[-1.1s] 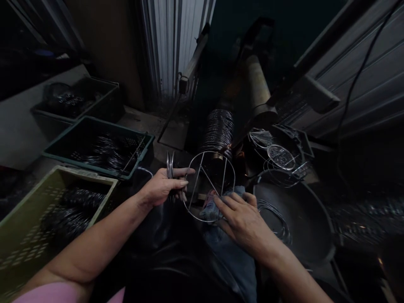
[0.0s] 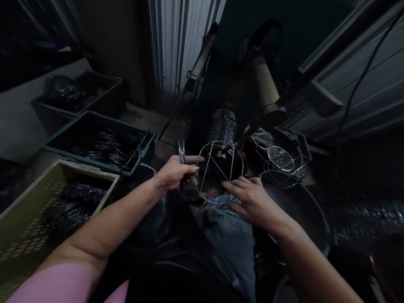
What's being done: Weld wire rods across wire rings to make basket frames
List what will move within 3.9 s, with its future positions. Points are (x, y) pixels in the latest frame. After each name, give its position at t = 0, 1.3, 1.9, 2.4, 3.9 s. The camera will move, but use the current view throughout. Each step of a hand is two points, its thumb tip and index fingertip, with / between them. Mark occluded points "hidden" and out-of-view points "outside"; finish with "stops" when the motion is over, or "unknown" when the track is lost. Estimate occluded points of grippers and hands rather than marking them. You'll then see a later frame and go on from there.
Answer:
wire ring with cross rods: (218, 173) (205, 194) (222, 180) (222, 174) (227, 175)
bunch of wire rings: (182, 155) (169, 177) (183, 161) (186, 155) (174, 192)
left hand: (200, 168)/(204, 159) (183, 182)/(192, 177) (204, 171)/(205, 164) (205, 164)/(208, 158) (184, 208)/(191, 187)
right hand: (227, 200)/(222, 186) (222, 180)/(221, 189) (232, 165)/(233, 166) (236, 158)/(237, 161) (243, 164)/(245, 163)

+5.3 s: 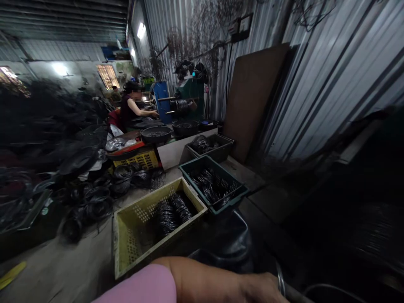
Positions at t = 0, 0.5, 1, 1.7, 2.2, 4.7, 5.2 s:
bunch of wire rings: hidden hidden (286, 260) (333, 271) (364, 270) hidden (306, 262)

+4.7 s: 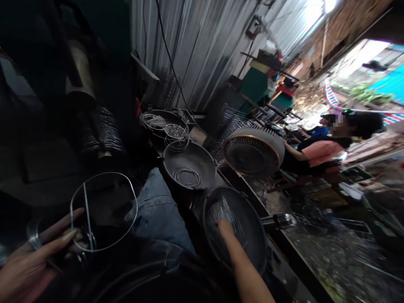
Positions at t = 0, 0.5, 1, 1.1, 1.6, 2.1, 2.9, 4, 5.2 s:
wire ring with cross rods: hidden (98, 211) (91, 200) (94, 200) (94, 205) (92, 192) (85, 182) (102, 206) (111, 179)
bunch of wire rings: hidden (25, 239) (5, 232) (12, 231) (6, 233) (5, 218) (0, 204) (23, 225) (42, 179)
bunch of straight wire rods: (220, 212) (211, 182) (164, 173) (143, 175) (93, 205) (89, 195) (84, 181) (115, 164) (129, 155)
right hand: (213, 218)/(215, 216) (206, 186)/(205, 178) (165, 192)/(159, 185) (149, 208)/(141, 189) (122, 222)/(106, 215) (117, 213)/(104, 205) (112, 202)/(101, 192) (107, 180)/(115, 185) (122, 159)/(131, 159)

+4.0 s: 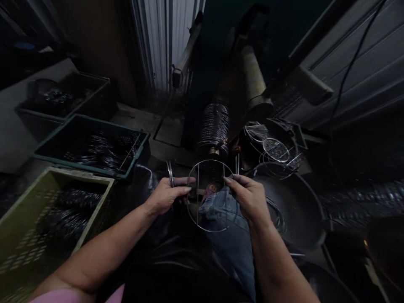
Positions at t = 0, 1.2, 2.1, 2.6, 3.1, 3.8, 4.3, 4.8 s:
wire ring with cross rods: (212, 195) (227, 178) hidden hidden hidden hidden hidden hidden
wire ring with cross rods: hidden hidden hidden (196, 198) (220, 187) (207, 188) (218, 187) (233, 178)
bunch of wire rings: (171, 176) (190, 152) (163, 180) (161, 194) (177, 208) (171, 187) (178, 183) (192, 173)
bunch of straight wire rods: (237, 167) (250, 163) (232, 176) (222, 183) (237, 199) (263, 201) (196, 181) (206, 173)
left hand: (192, 189)/(194, 180) (209, 164)/(214, 157) (172, 197)/(177, 168) (177, 204)/(183, 183) (191, 198)/(198, 193) (189, 198)/(191, 183) (200, 195)/(202, 180) (214, 186)/(214, 173)
right hand: (226, 177)/(226, 183) (246, 165)/(247, 166) (230, 168)/(232, 167) (212, 195)/(212, 192) (228, 201)/(226, 201) (244, 218)/(243, 202) (204, 216)/(197, 197) (217, 207)/(208, 189)

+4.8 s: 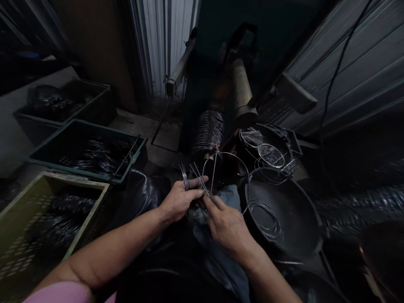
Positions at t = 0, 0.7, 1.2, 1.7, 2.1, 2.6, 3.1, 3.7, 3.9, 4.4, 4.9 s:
wire ring with cross rods: (225, 183) (226, 181) (201, 190) (202, 186) (203, 182) (201, 214) (206, 235) (197, 195) (199, 194) (200, 189) (202, 179)
bunch of wire rings: (185, 178) (184, 170) (158, 181) (161, 177) (158, 177) (166, 193) (180, 211) (160, 188) (161, 187) (159, 179) (162, 171)
bunch of straight wire rods: (199, 178) (206, 175) (214, 182) (213, 177) (199, 182) (198, 214) (243, 254) (252, 206) (221, 195) (201, 187) (201, 178)
left hand: (206, 191)/(207, 178) (206, 183)/(208, 172) (180, 194)/(184, 181) (181, 190)/(184, 179) (180, 188)/(184, 177) (180, 212)/(188, 200) (187, 232)/(197, 218) (180, 201)/(182, 185) (179, 201)/(182, 184) (177, 195)/(181, 179) (180, 184)/(184, 169)
right hand: (209, 212)/(201, 194) (212, 213)/(207, 193) (212, 221)/(203, 201) (212, 217)/(203, 198) (210, 239)/(198, 216) (218, 255)/(206, 244) (243, 271)/(234, 264) (243, 233)/(235, 219) (218, 238)/(213, 210) (210, 218)/(203, 205) (212, 209)/(204, 193)

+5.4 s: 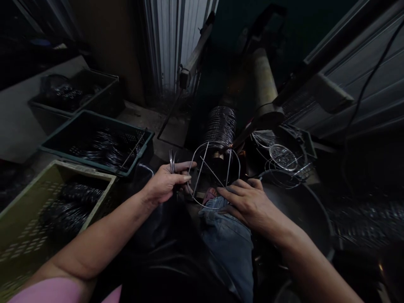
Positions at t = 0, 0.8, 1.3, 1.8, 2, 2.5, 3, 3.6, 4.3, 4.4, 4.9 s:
wire ring with cross rods: (215, 175) (220, 182) (212, 200) (217, 180) (219, 177) (219, 180) (237, 186) (222, 171) hidden hidden hidden
wire ring: hidden hidden hidden hidden hidden hidden hidden hidden (197, 201) (204, 196) (209, 197)
bunch of wire rings: (172, 164) (166, 196) (173, 178) (175, 167) (177, 165) (178, 162) (198, 161) (183, 167) (162, 200) (162, 206) (175, 194)
bunch of straight wire rods: (213, 173) (169, 168) hidden hidden hidden hidden hidden hidden hidden hidden (266, 214)
left hand: (192, 178)/(195, 164) (176, 184)/(183, 185) (194, 195)/(197, 184) (198, 177)/(198, 165) (199, 174)/(200, 162) (200, 175)/(202, 163) (218, 175)/(221, 165) (191, 180)/(191, 160) (174, 203)/(183, 188) (181, 207)/(186, 190) (194, 209)/(196, 190)
right hand: (222, 205)/(215, 190) (187, 184)/(189, 189) (231, 187)/(232, 188) (229, 163)/(233, 163) (230, 157)/(234, 158) (244, 176)/(245, 174) (262, 186)/(263, 186) (245, 172)/(245, 173) (220, 204)/(217, 200) (226, 210)/(224, 207) (242, 234)/(245, 217)

